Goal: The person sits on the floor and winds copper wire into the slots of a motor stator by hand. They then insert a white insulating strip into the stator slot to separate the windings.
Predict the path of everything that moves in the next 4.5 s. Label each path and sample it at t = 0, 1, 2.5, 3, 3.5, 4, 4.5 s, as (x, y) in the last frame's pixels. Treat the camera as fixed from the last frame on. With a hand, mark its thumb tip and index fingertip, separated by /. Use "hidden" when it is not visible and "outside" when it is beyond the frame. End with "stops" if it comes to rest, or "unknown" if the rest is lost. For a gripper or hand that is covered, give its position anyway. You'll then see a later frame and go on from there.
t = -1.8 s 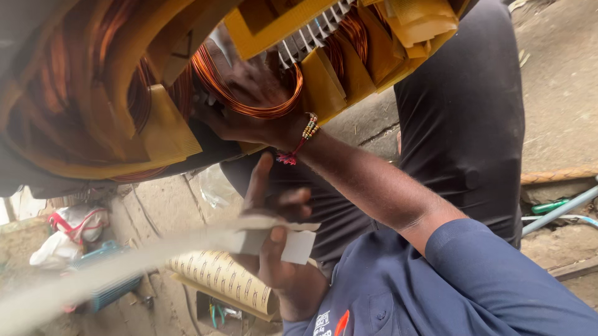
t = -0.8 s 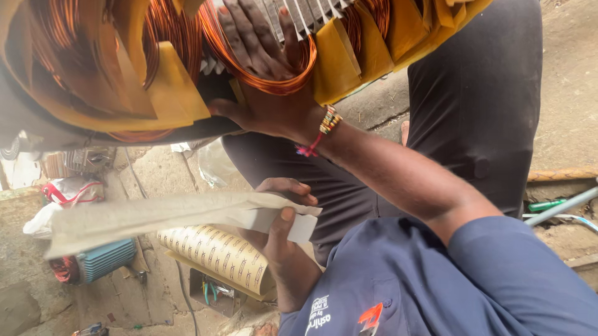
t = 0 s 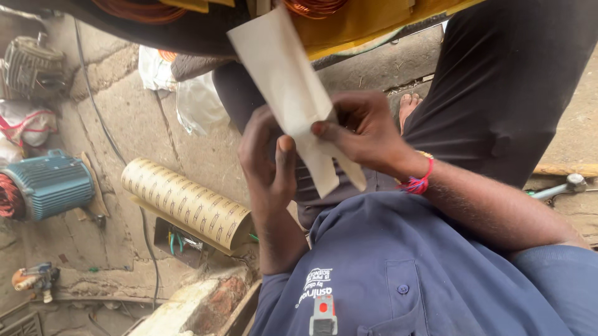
white insulating strip: (292, 98) (269, 41) (261, 25) (273, 91) outside hidden hidden
copper wire coil: (313, 7) outside (281, 0) (286, 3) (292, 6) (292, 8) (295, 3)
left hand: (294, 140)/(295, 124) (273, 32)/(272, 52) (268, 26)/(266, 53) (262, 5)/(248, 8) (325, 60)/(295, 6) (298, 49)/outside (316, 27)/outside
right hand: (312, 128)/(314, 125) outside (293, 5)/(290, 4) unknown

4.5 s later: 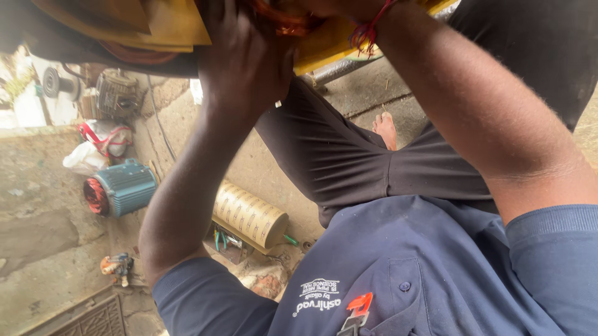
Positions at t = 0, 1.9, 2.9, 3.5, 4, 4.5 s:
copper wire coil: (285, 21) (273, 17) (264, 19) (261, 18) (249, 7) (244, 7)
left hand: (296, 44)/(273, 6) (299, 47)/outside (298, 26)/outside (302, 23)/outside (238, 59)/(234, 43) outside
right hand: (268, 7)/(276, 14) outside/(274, 0) outside outside outside (265, 26)/(262, 11)

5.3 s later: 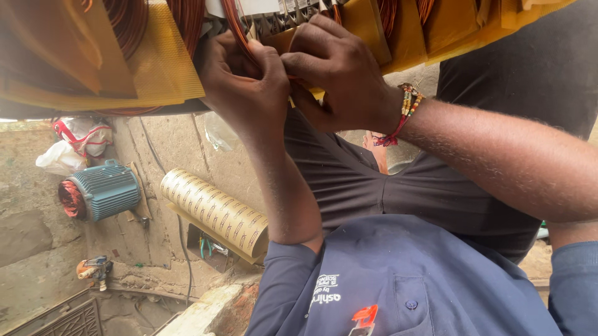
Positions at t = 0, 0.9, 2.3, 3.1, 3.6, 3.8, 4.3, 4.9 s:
copper wire coil: (254, 49) (268, 66) (258, 47) (275, 47) (274, 44) (273, 44) (271, 43) (267, 46)
left hand: (256, 38)/(251, 39) (245, 51)/(246, 66) (244, 47)/(232, 54) (258, 42)/(243, 48) (259, 40)/(247, 51) (257, 39)/(246, 48) (256, 42)/(245, 44) (256, 54)/(240, 47)
right hand: (297, 85)/(290, 68) (282, 53)/(282, 56) (275, 34)/(276, 35) (292, 55)/(265, 40) (281, 46)/(282, 40) (277, 46)/(278, 38) (270, 47)/(269, 38) (269, 55)/(245, 14)

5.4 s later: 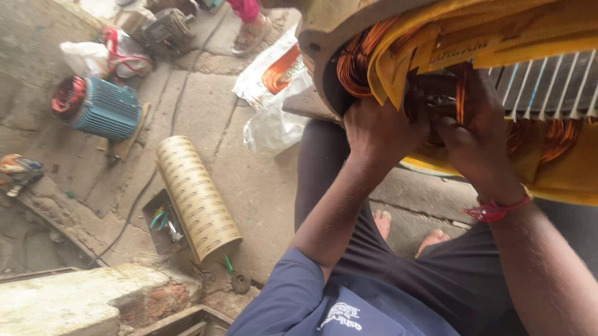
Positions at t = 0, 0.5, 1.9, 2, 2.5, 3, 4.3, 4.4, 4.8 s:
left hand: (419, 101)/(402, 72) (418, 110)/(399, 86) (427, 93)/(425, 88) (428, 94)/(427, 88) (425, 96)/(424, 92) (419, 100)/(414, 102) (423, 98)/(422, 90) (423, 98)/(420, 94) (426, 100)/(415, 99)
right hand: (442, 124)/(442, 66) (439, 120)/(451, 49) (449, 119)/(451, 75) (448, 121)/(454, 71) (448, 123)/(457, 75) (453, 126)/(436, 105) (451, 118)/(460, 97) (452, 116)/(462, 95) (446, 117)/(448, 95)

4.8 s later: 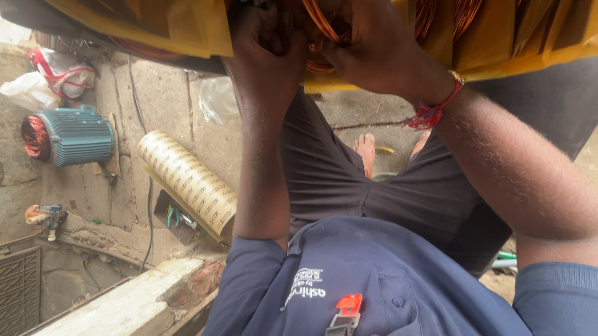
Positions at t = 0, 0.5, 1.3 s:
left hand: (295, 32)/(280, 37) (288, 30)/(279, 25) (285, 22)/(277, 29)
right hand: (322, 45)/(308, 18) (324, 48)/outside (321, 48)/(297, 24)

